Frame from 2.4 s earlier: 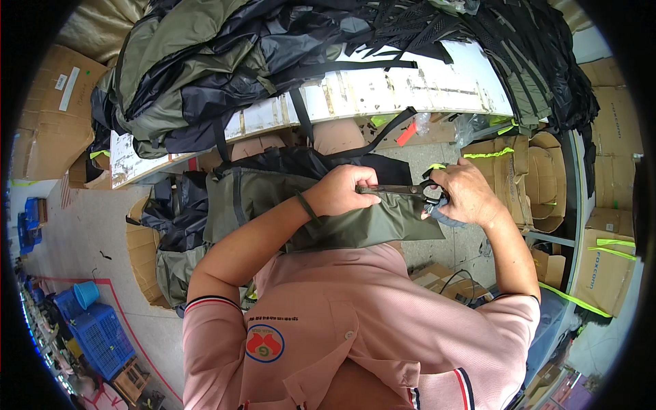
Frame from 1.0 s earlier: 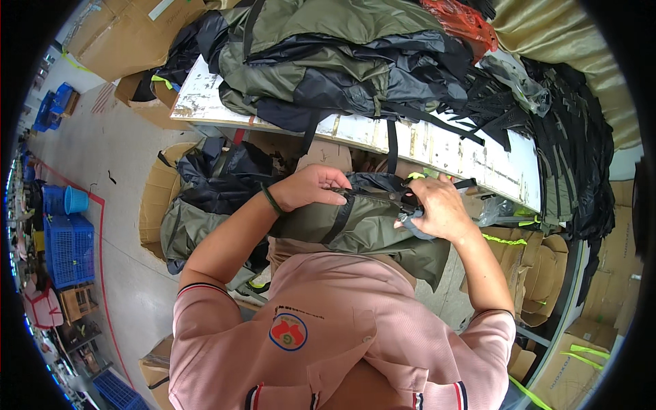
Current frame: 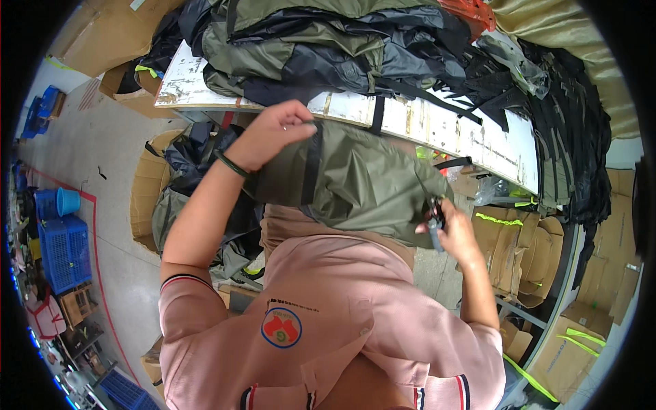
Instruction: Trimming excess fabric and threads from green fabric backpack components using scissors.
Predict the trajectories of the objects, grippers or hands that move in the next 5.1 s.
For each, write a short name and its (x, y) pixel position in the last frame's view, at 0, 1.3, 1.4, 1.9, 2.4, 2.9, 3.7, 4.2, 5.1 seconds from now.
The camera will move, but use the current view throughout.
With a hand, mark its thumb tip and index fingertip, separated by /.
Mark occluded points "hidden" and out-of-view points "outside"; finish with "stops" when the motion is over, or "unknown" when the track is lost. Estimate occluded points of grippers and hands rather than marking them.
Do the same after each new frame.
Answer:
large scissors with wrapped handles: (435, 213) (484, 201) (483, 204) (460, 203) (450, 212) (438, 193) outside (481, 252) (431, 196)
green and black backpack piece: (354, 182) (353, 182) (355, 182) (382, 187) (364, 174) (214, 189) (199, 177) stops
green and black backpack piece: hidden hidden hidden hidden hidden (345, 16) outside (394, 148) (358, 202)
left hand: (312, 130)/(313, 126) (269, 150)/(265, 167) (267, 150)/(261, 167) (363, 204)/(369, 193) (404, 213)/(405, 208) (204, 245)/(196, 239) outside (240, 229)/(262, 222) (284, 180)/(276, 167)
right hand: (429, 227)/(439, 212) (467, 211)/(478, 210) (466, 212)/(476, 211) (440, 215)/(451, 210) (436, 220)/(446, 216) (428, 206)/(439, 201) outside (473, 266)/(476, 248) (424, 203)/(427, 195)

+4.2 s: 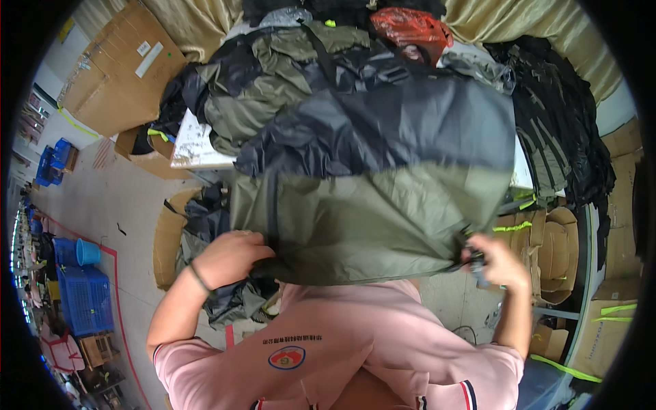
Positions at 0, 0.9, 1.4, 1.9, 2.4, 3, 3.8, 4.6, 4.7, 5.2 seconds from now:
large scissors with wrapped handles: (475, 256) (425, 218) (412, 201) (346, 218) (338, 222) (342, 224) (435, 267) (442, 242) (445, 236) (433, 240)
green and black backpack piece: (374, 179) (359, 235) (335, 247) (323, 252) (320, 253) (317, 255) (349, 238) (345, 239) (342, 238) (332, 236)
left hand: (252, 262)/(271, 255) (290, 223)/(281, 212) (295, 232)/(286, 222) (302, 231)/(295, 224) (302, 233)/(296, 224) (303, 234)/(295, 227) (291, 271)/(292, 253) (274, 250)/(282, 232) (274, 250)/(282, 231) (259, 244)/(270, 233)
right hand: (469, 271)/(469, 253) (419, 226)/(421, 217) (412, 218)/(422, 203) (357, 241)/(364, 213) (351, 245)/(356, 216) (357, 241)/(361, 221) (423, 276)/(427, 264) (429, 257)/(434, 247) (433, 255)/(438, 246) (422, 256)/(428, 247)

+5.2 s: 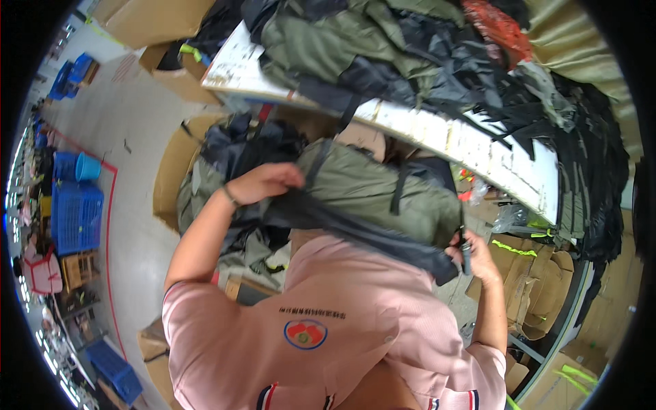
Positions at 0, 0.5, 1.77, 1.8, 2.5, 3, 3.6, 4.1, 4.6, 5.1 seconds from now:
large scissors with wrapped handles: (463, 240) (459, 186) (533, 262) (510, 267) (434, 207) (434, 216) (462, 227) (486, 216) (456, 199) (390, 179)
green and black backpack piece: (369, 205) (248, 188) (239, 176) stops
green and black backpack piece: hidden (390, 35) (424, 170) (411, 179) (364, 213) (357, 209) (374, 218) (399, 221) (388, 216) (377, 222)
green and black backpack piece: hidden hidden (357, 39) (357, 39) (336, 89) (404, 24) (377, 65) stops
left hand: (284, 194)/(301, 184) (208, 218)/(206, 220) (198, 111)/(207, 106) (212, 128)/(224, 126) (286, 102)/(295, 114) outside (412, 33)/(410, 30) (340, 188)/(336, 172) (346, 175)/(351, 163) (351, 174)/(356, 169)
right hand: (448, 252)/(456, 245) (446, 200)/(456, 194) (529, 262)/(531, 252) (506, 271)/(507, 263) (438, 216)/(436, 201) (434, 224)/(437, 209) (454, 225)/(461, 218) (478, 218)/(484, 214) (447, 211)/(462, 195) (393, 203)/(411, 179)

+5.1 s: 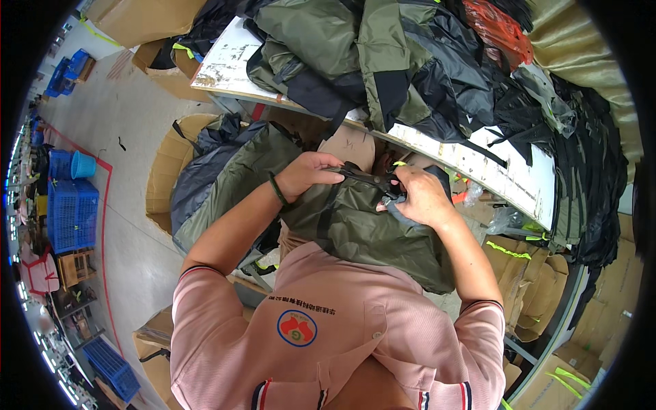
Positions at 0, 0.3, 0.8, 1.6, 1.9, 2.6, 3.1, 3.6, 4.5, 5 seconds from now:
large scissors with wrapped handles: (381, 184) (379, 183) (469, 199) (447, 257) (445, 250) (464, 244) (458, 243) (418, 174) (501, 118) (618, 184)
green and black backpack piece: (367, 228) (365, 227) (379, 211) (379, 197) (393, 200) (379, 208) (371, 207) (236, 197) (262, 201) (262, 201)
green and black backpack piece: (374, 67) (374, 67) (374, 67) (374, 67) (374, 67) (374, 67) (374, 67) (374, 67) (373, 25) hidden
left hand: (341, 179)/(347, 173) (340, 180)/(347, 172) (304, 163)/(309, 154) (304, 238)/(311, 218) (303, 224)/(314, 215) (297, 184)/(296, 190) (313, 205)/(317, 194) (211, 239)/(199, 233) outside unknown
right hand: (384, 210)/(404, 185) (382, 205)/(403, 185) (457, 209)/(467, 208) (441, 264)/(445, 249) (436, 253)/(441, 247) (450, 249)/(457, 246) (446, 250)/(451, 246) (403, 171)/(417, 160) (485, 107)/(498, 102) unknown

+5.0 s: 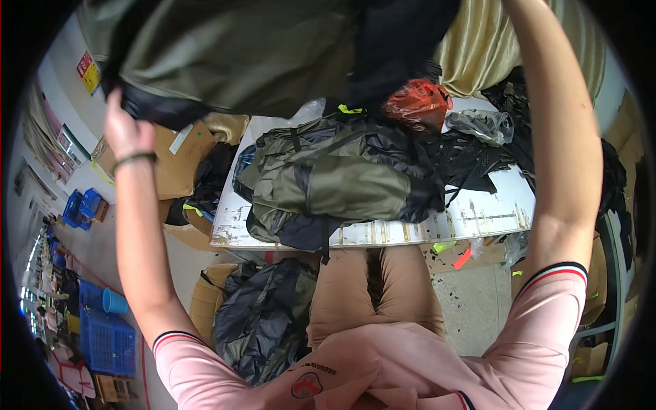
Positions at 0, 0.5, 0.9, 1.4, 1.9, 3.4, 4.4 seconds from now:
large scissors with wrapped handles: (523, 152) hidden (627, 201) (613, 229) (582, 219) (533, 237) (403, 259)
green and black backpack piece: (277, 51) (505, 237) (517, 264) (511, 266) (502, 264) (340, 299) (326, 298)
green and black backpack piece: (354, 187) (351, 242) (366, 237) (382, 203) (315, 155) (316, 179) (316, 179)
left hand: (119, 89)/(129, 78) (337, 261)/(333, 209) (356, 298)/(361, 246) (338, 182)/(343, 172) (255, 174)/(264, 175) (242, 287)/(249, 274) (254, 278)/(253, 282)

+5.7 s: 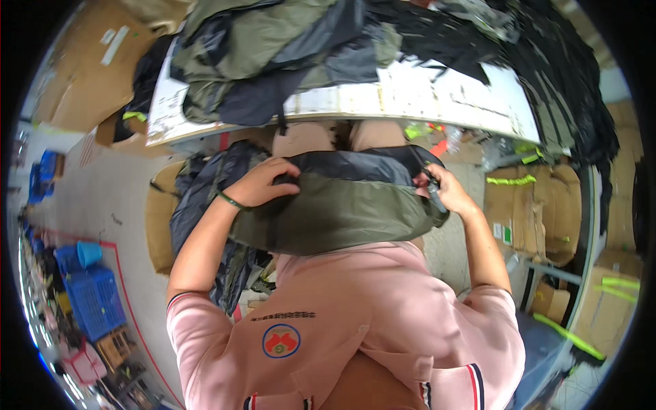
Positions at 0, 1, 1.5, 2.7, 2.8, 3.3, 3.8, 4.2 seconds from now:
large scissors with wrapped handles: (429, 182) (417, 190) (410, 162) (342, 177) (359, 166) (429, 213) (403, 193) (431, 205)
green and black backpack piece: (338, 203) (331, 200) (328, 202) (315, 216) (314, 207) (338, 168) (337, 164) (340, 163)
left hand: (294, 192)/(295, 177) (264, 189)/(253, 177) (294, 195)/(284, 184) (303, 201)/(293, 187) (294, 183)/(284, 167) (297, 229)/(301, 197) (342, 223)/(351, 205) (360, 194)/(364, 189)
right hand: (419, 193)/(421, 182) (421, 197)/(415, 183) (402, 178)/(410, 149) (360, 202)/(371, 171) (366, 192)/(378, 164) (422, 220)/(422, 204) (404, 198)/(403, 186) (423, 212)/(427, 202)

